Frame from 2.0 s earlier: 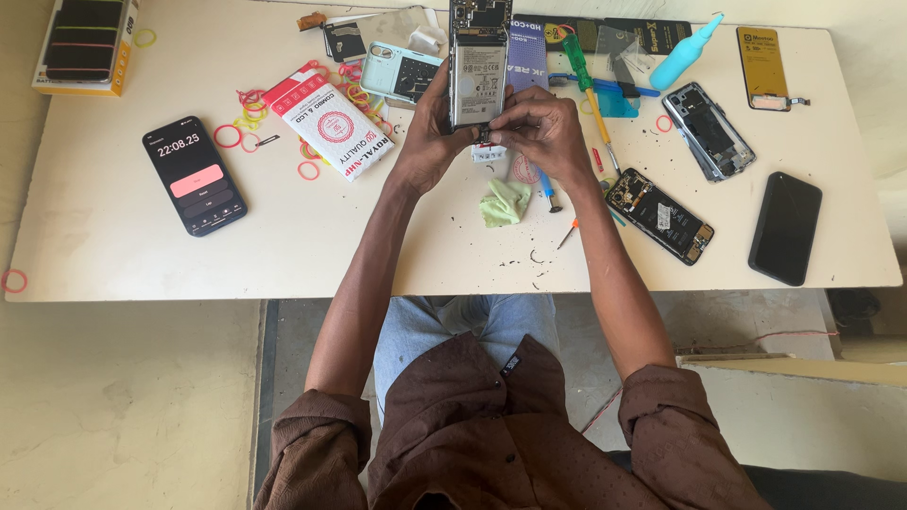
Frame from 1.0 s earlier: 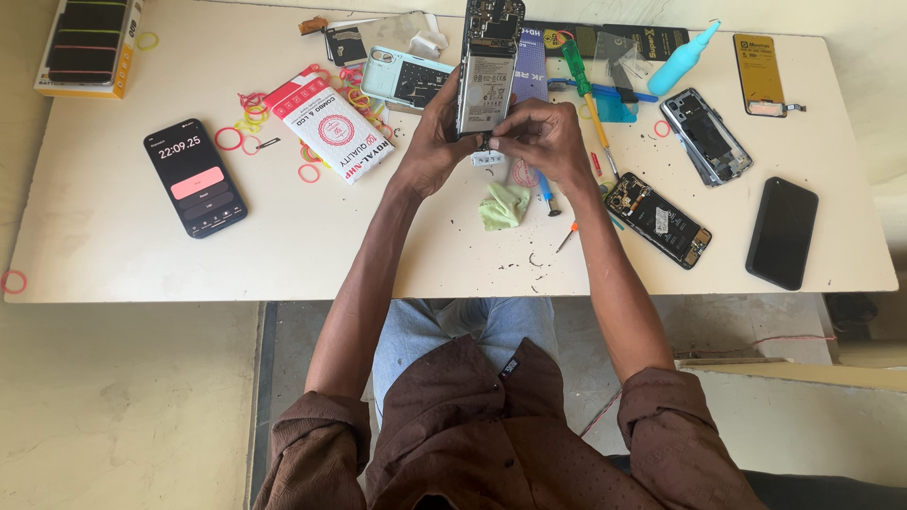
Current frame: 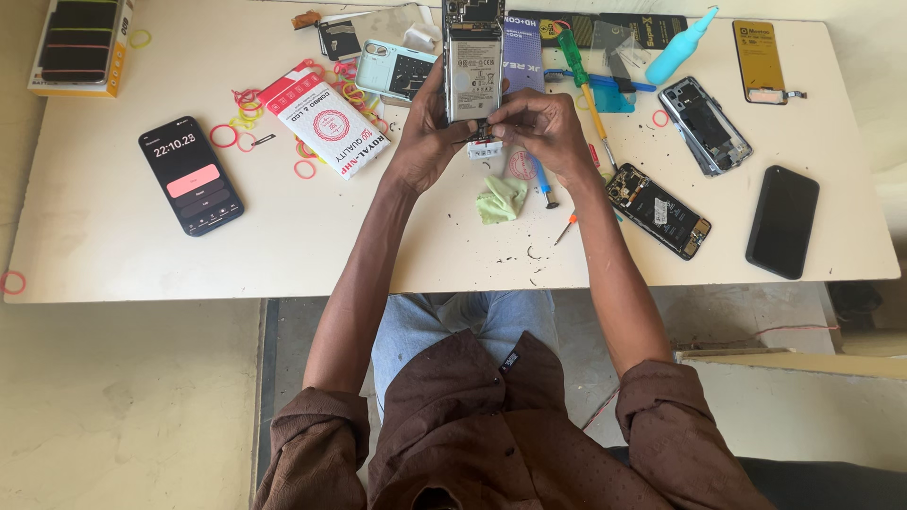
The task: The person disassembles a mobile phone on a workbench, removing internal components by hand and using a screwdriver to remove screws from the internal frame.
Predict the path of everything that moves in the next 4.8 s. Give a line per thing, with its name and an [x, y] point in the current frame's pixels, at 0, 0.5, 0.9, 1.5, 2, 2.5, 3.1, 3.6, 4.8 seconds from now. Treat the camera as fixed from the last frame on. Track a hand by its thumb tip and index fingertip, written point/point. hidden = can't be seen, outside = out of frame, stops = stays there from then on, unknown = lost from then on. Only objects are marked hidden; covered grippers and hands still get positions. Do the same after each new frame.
opened phone with exposed battery: [473, 65] [481, 66] [469, 64] [463, 61] [466, 63] [462, 65] [456, 79] [496, 109] [485, 110]
left hand: [477, 133]/[454, 49] [475, 135]/[456, 55] [468, 128]/[444, 49] [467, 127]/[441, 49] [482, 137]/[445, 50] [482, 134]/[445, 53] [468, 99]/[447, 64] [504, 130]/[485, 75] [486, 126]/[461, 73]
right hand: [494, 135]/[493, 121] [486, 132]/[517, 87] [483, 137]/[505, 85] [498, 120]/[503, 81] [491, 127]/[504, 84] [495, 126]/[501, 85] [493, 136]/[502, 98] [541, 79]/[518, 67] [532, 77]/[510, 79]

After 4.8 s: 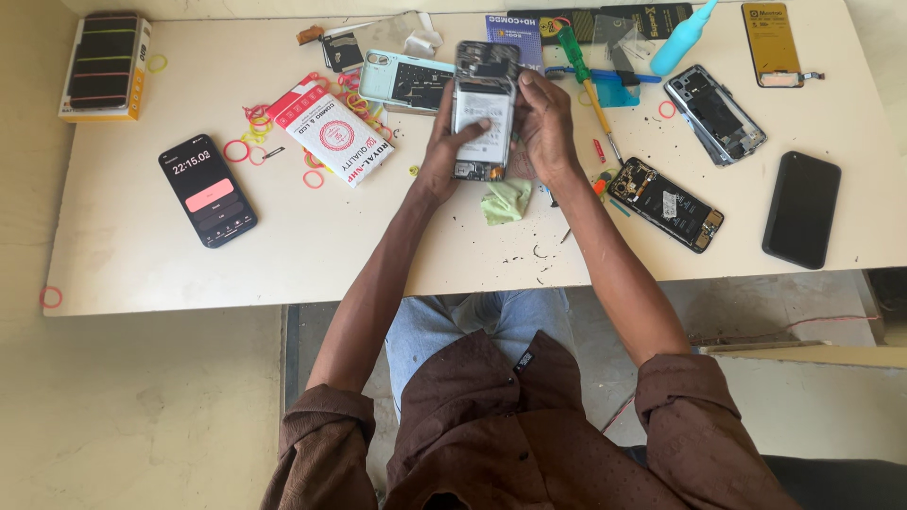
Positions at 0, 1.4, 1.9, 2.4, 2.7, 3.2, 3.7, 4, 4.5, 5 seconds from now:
opened phone with exposed battery: [483, 112] [490, 120] [486, 118] [434, 129] [434, 144] [450, 137] stops
left hand: [485, 127]/[460, 77] [457, 102]/[503, 106] [452, 99]/[502, 98] [418, 126]/[419, 53] [424, 131]/[418, 77] [445, 112]/[435, 85] [448, 109]/[433, 83] [453, 110]/[437, 88] stops
right hand: [527, 77]/[506, 80] [513, 99]/[508, 90] [512, 95]/[502, 83] [476, 127]/[473, 93] [471, 135]/[468, 106] [487, 117]/[480, 121] [473, 122]/[470, 122] stops

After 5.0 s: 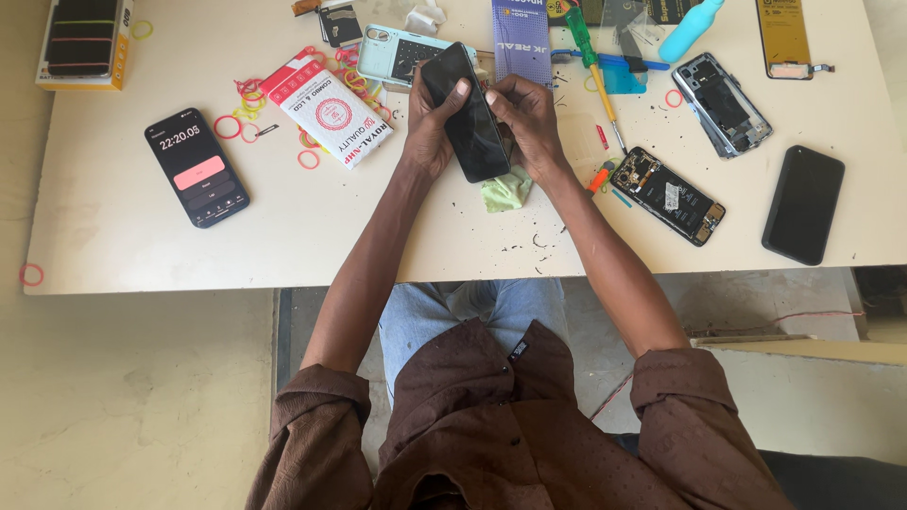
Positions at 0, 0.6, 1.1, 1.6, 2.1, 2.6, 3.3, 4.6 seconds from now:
left hand: [467, 83]/[452, 58] [468, 85]/[454, 65] [469, 84]/[453, 62] [469, 85]/[455, 63] [469, 86]/[453, 60] [469, 86]/[454, 63] [469, 87]/[454, 64] [452, 93]/[472, 77]
right hand: [486, 96]/[488, 102] [487, 98]/[489, 103] [488, 98]/[490, 103] [488, 98]/[490, 103] [489, 99]/[491, 105] [489, 99]/[491, 103] [492, 98]/[492, 104] [503, 121]/[510, 104]

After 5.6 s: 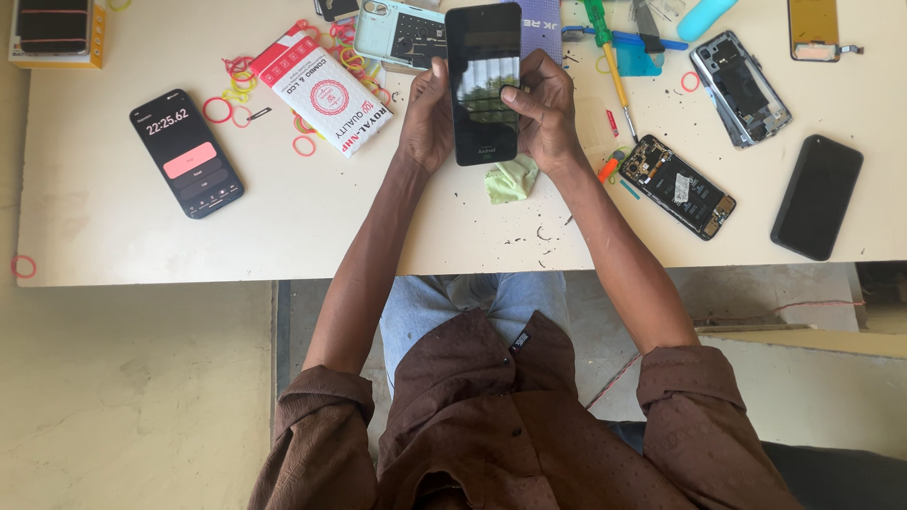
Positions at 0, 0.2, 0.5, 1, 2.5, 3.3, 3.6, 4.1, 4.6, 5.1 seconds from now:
opened phone with exposed battery: [485, 85] [488, 83] [479, 81] [490, 86] [432, 55] [437, 59] [454, 63] [447, 59] [439, 53] [354, 56]
left hand: [436, 63]/[474, 66] [459, 72]/[483, 62] [479, 86]/[482, 74] [490, 91]/[494, 79] [429, 53]/[434, 44] [434, 53]/[438, 45] [452, 59]/[453, 52] [443, 56]/[446, 47] [432, 47]/[437, 34] [336, 48]/[357, 0]
right hand: [507, 97]/[522, 86] [506, 95]/[527, 84] [502, 89]/[511, 79] [530, 57]/[537, 94] [493, 110]/[505, 24] [491, 104]/[506, 30] [491, 82]/[509, 26] [493, 94]/[512, 34] [497, 101]/[509, 42] [475, 114]/[491, 59]

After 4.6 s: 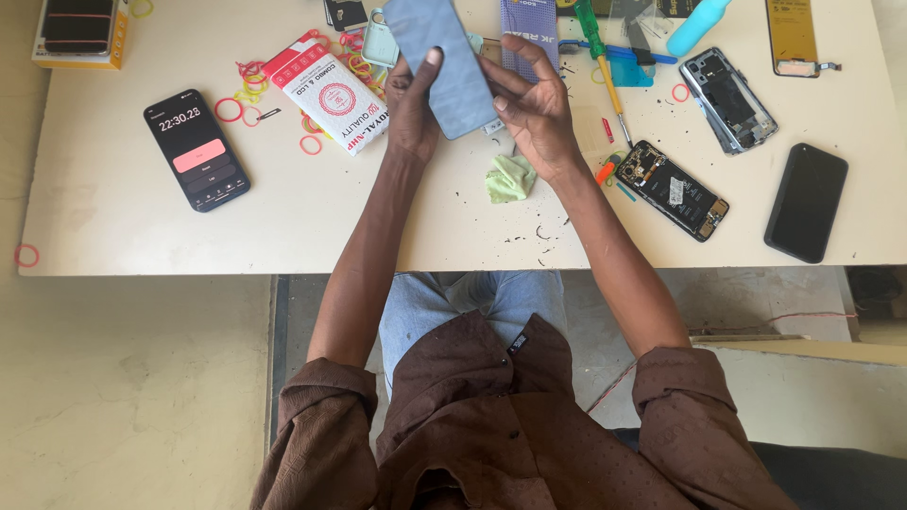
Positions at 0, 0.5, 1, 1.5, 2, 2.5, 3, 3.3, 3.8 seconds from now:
opened phone with exposed battery: [441, 62] [359, 65] [364, 64] [371, 70] [371, 71] [372, 68] [371, 70] [339, 70] [370, 77]
red and white glue tube: hidden [488, 99] [550, 76] [575, 98] stops
light blue phone back cover: [394, 44] [394, 44] [394, 44] [394, 44] [394, 44] [438, 50] [446, 27] [461, 63] [448, 130]
left hand: [435, 57]/[440, 45] [343, 58]/[363, 13] [308, 53]/[368, 9] [313, 48]/[373, 21] [313, 52]/[369, 17] [316, 50]/[377, 7] [315, 51]/[374, 11] [277, 52]/[336, 16] [308, 47]/[381, 28]
right hand: [497, 108]/[508, 52] [476, 121]/[491, 69] [525, 83]/[546, 44] [460, 95]/[465, 3] [470, 92]/[481, 3] [497, 38]/[489, 25] [519, 10]/outside [530, 47]/[520, 45] [509, 106]/[498, 102]

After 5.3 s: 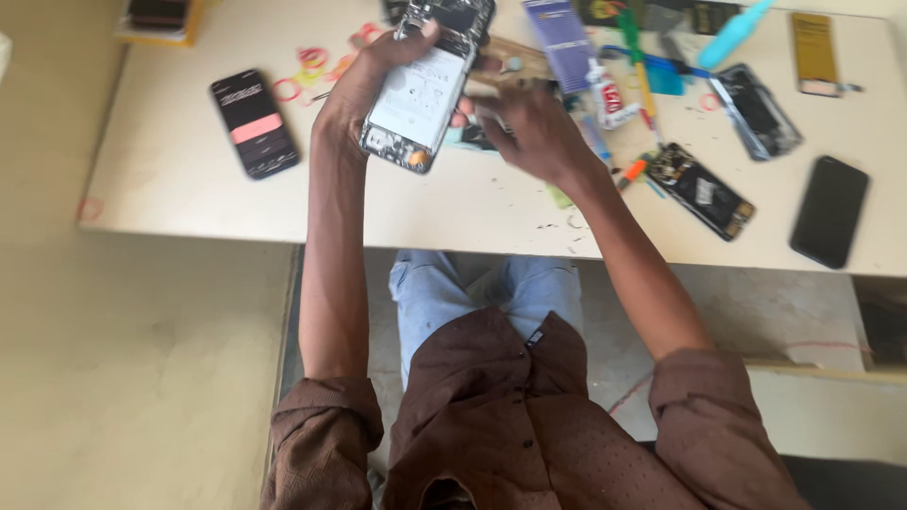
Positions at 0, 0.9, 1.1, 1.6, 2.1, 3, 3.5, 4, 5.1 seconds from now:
opened phone with exposed battery: [425, 82] [476, 165] [469, 185] [497, 190] [494, 195] [475, 163] stops
red and white LCD box: hidden [493, 200] [472, 167] stops
light green cloth: [561, 194] [579, 194] [583, 194] [564, 157] stops
small black phone component: hidden hidden hidden hidden hidden [482, 107] [480, 110] [481, 98] [481, 79]
left hand: [427, 27]/[465, 36] [501, 173]/[502, 129] [490, 194]/[493, 165] [516, 196]/[524, 158] [478, 136]/[481, 110] [467, 114]/[474, 93] [465, 131]/[473, 97] [469, 104]/[473, 76] [471, 85]/[470, 58]
right hand: [487, 120]/[475, 112] [539, 211]/[532, 197] [538, 192]/[546, 188] [520, 235]/[536, 144] [522, 232]/[532, 166] [498, 123]/[491, 98] [500, 112]/[484, 100] [491, 108]/[493, 95] [496, 94]/[496, 84]

